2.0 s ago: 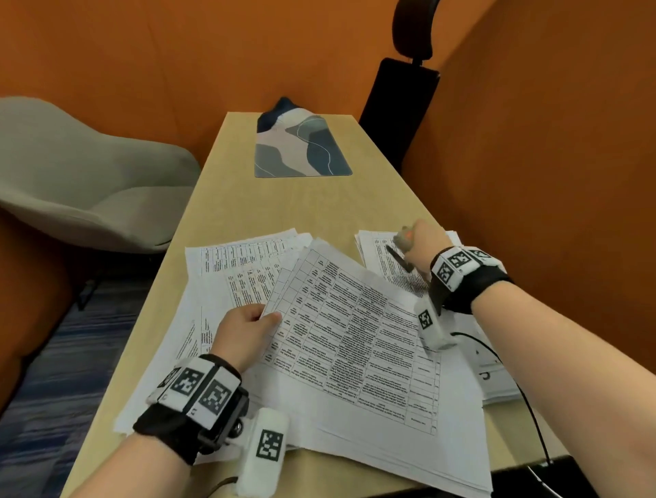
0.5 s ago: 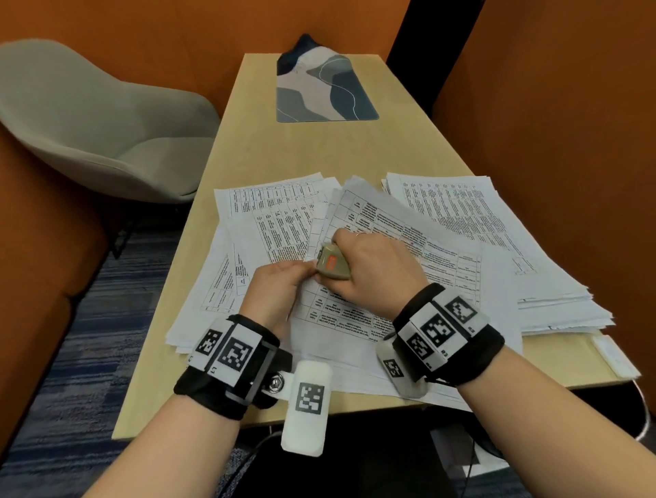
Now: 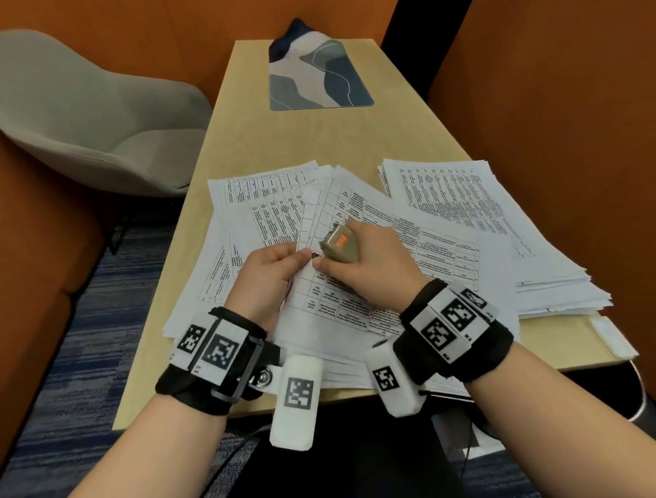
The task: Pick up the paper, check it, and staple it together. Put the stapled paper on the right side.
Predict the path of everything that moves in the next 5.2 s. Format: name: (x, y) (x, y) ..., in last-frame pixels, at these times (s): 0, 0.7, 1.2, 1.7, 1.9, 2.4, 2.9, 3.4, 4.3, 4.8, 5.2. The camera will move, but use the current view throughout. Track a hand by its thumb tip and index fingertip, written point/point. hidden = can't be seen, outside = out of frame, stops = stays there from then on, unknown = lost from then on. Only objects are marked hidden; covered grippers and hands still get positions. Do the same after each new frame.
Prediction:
beige stapler: (340, 244) (518, 230) outside outside (581, 194) (477, 206) stops
set of printed sheets: (400, 277) (391, 281) (380, 284) (372, 286) (394, 292) (388, 297) (381, 301) (378, 303) (338, 123) (296, 146) (305, 153)
right hand: (308, 254)/(332, 245) (452, 224)/(477, 233) (626, 368)/outside outside (549, 200)/(561, 169) (383, 185)/(375, 173) (368, 218)/(373, 203) (349, 217)/(364, 204) (435, 58)/(426, 33) (357, 67)/outside (363, 55)/(372, 24)

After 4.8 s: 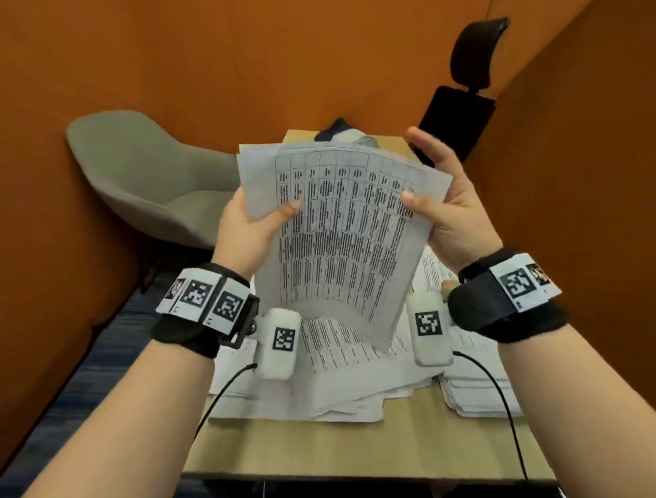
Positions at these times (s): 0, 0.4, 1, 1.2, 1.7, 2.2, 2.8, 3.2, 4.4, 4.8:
beige stapler: (449, 289) (449, 289) (449, 289) (449, 289) (458, 295) (480, 182) (471, 191) (497, 189) (529, 294) (484, 277)
set of printed sheets: (338, 236) (339, 238) (352, 239) (366, 230) (368, 298) (381, 290) (389, 290) (398, 293) (483, 295) (476, 277)
left hand: (300, 196)/(285, 175) (297, 196)/(289, 177) (314, 238)/(310, 223) (312, 221)/(310, 208) (318, 272)/(313, 270) (326, 276)/(322, 284) (336, 279)/(322, 303) (339, 274)/(330, 292) (452, 317)/(423, 292) (393, 278)/(375, 261)
right hand: (392, 190)/(401, 136) (397, 179)/(406, 166) (405, 188)/(429, 146) (416, 164)/(428, 137) (477, 303)/(476, 301) (438, 189)/(453, 180) (450, 173)/(448, 184) (479, 163)/(474, 175) (499, 272)/(525, 296) (459, 281)/(484, 287)

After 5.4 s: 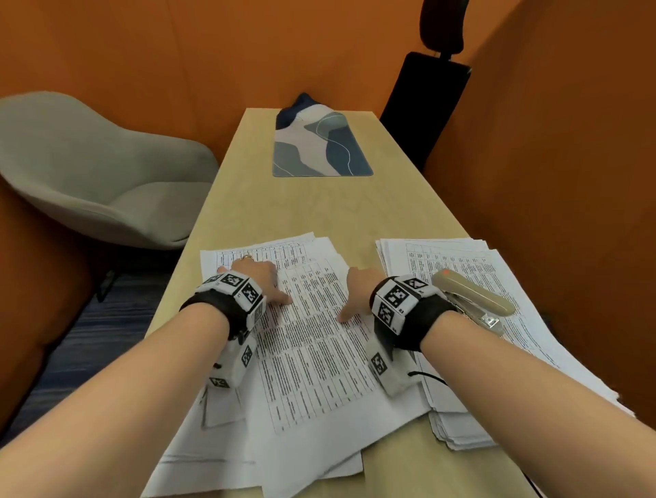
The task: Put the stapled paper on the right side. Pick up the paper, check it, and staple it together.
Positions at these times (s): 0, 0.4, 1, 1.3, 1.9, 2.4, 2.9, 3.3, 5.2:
beige stapler: (474, 298) (474, 298) (454, 275) (445, 265) (431, 249) (340, 317) (333, 329) (322, 340) outside
set of printed sheets: (313, 349) (315, 356) (315, 342) (390, 398) (396, 406) (377, 423) (378, 428) (383, 433) (391, 429)
left hand: (294, 298)/(271, 281) (295, 279)/(280, 261) (255, 244)/(255, 229) (309, 311)/(298, 304) (313, 316)/(315, 314) (314, 319)/(319, 332) (312, 334)/(318, 343) (316, 345)/(318, 354) (305, 366)/(298, 344)
right hand: (337, 315)/(352, 294) (327, 280)/(329, 276) (389, 278)/(371, 268) (419, 291)/(420, 293) (432, 258)/(444, 238) (324, 333)/(345, 301) (306, 338)/(333, 301) (322, 361)/(334, 321) outside

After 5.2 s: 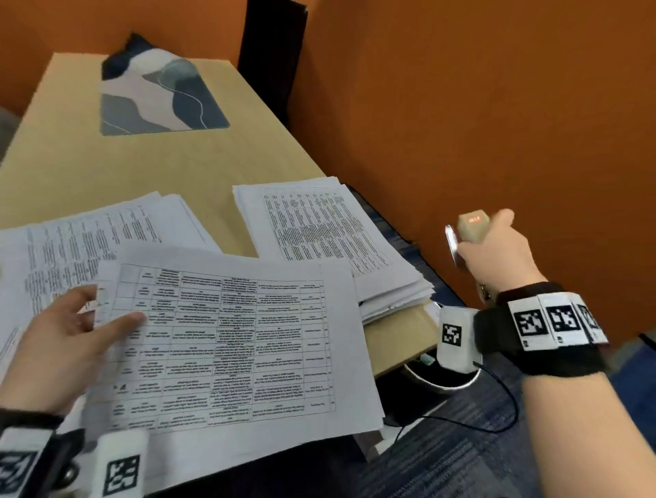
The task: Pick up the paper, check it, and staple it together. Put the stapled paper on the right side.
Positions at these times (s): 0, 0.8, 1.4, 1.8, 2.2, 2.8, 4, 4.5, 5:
beige stapler: (470, 234) (385, 233) (279, 232) (279, 232) (279, 232) (279, 232) (279, 232) (279, 232) (262, 135)
set of printed sheets: (231, 349) (106, 410) (46, 465) (25, 464) hidden hidden outside (100, 325) (104, 326)
left hand: (143, 323)/(127, 302) (133, 314)/(107, 260) (137, 302)/(136, 279) (122, 297)/(99, 275) (9, 266)/outside outside (101, 234)/(88, 233) (131, 265)/(111, 274) (132, 265)/(106, 273)
right hand: (462, 246)/(487, 227) (187, 248)/(174, 221) (162, 273)/(149, 251) (149, 297)/(145, 241) (182, 178)/(190, 167) (131, 139)/(88, 79) (211, 152)/(206, 140) (263, 201)/(269, 186) (266, 151)/(286, 145)

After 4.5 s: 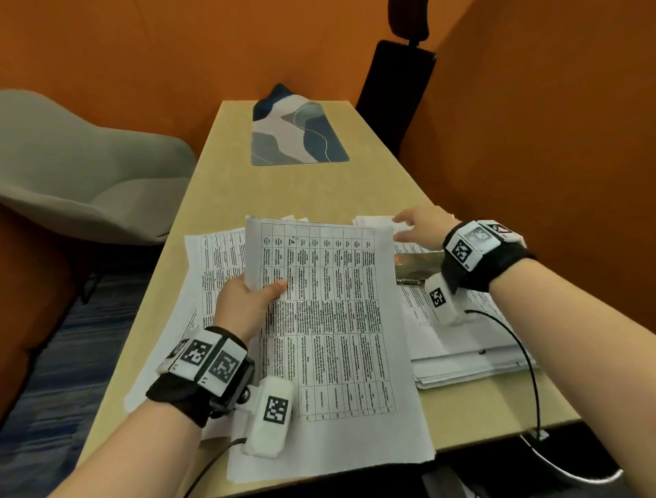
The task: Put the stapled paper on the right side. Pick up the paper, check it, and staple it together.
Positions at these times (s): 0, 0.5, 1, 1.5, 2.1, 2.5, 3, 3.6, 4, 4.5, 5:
beige stapler: (417, 267) (422, 183) (398, 193) (403, 186) (399, 282) (481, 247) (465, 252) (449, 261) (438, 267) stops
set of printed sheets: (328, 334) (328, 335) (327, 334) (327, 334) (321, 301) (430, 277) (435, 285) (439, 267) stops
set of printed sheets: (218, 265) (218, 265) (218, 265) (218, 265) (218, 265) (218, 265) (218, 265) (218, 265) (242, 277) (207, 254) (228, 264)
left hand: (287, 278)/(274, 283) (287, 278)/(271, 282) (287, 272)/(275, 276) (290, 272)/(282, 275) (278, 238)/(270, 235) (381, 264)/(375, 257) (397, 276)/(364, 253) (244, 266)/(237, 265) (228, 270)/(208, 271) (219, 257)/(215, 247) (200, 207)/(128, 162)
right hand: (392, 234)/(396, 220) (403, 191)/(422, 186) (377, 175)/(385, 181) (391, 157)/(387, 182) (358, 237)/(362, 259) (450, 207)/(448, 226) (444, 226)/(459, 230) (342, 259)/(358, 244) (304, 296)/(322, 244) (292, 242)/(315, 220) (331, 205)/(315, 191)

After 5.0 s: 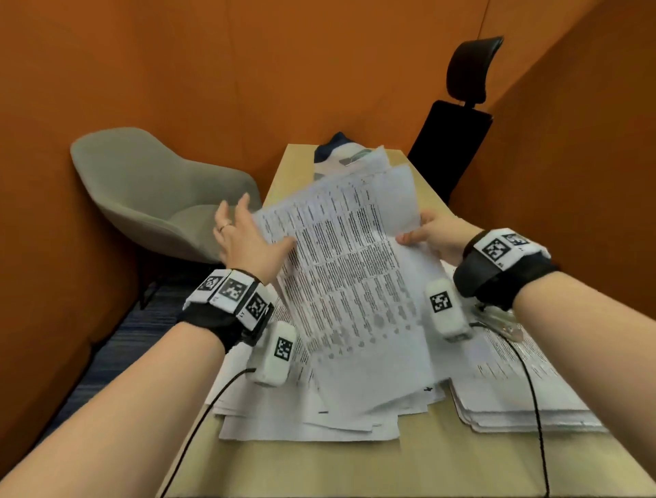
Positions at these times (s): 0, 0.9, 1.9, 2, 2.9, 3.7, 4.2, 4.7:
beige stapler: (499, 320) (460, 299) (376, 319) (377, 319) (382, 314) (635, 343) outside outside
set of printed sheets: (348, 282) (439, 356) (445, 387) (445, 388) (457, 392) (515, 402) (453, 399) (425, 398)
left hand: (291, 236)/(242, 195) (350, 322)/(348, 318) (357, 328)/(349, 330) (360, 331)/(349, 331) (356, 341)/(360, 333) (356, 348)/(357, 329) unknown
right hand: (399, 245)/(387, 231) (465, 309)/(472, 311) (358, 337)/(373, 314) (357, 337)/(372, 315) (356, 329)/(374, 311) (580, 342)/(611, 345) outside outside

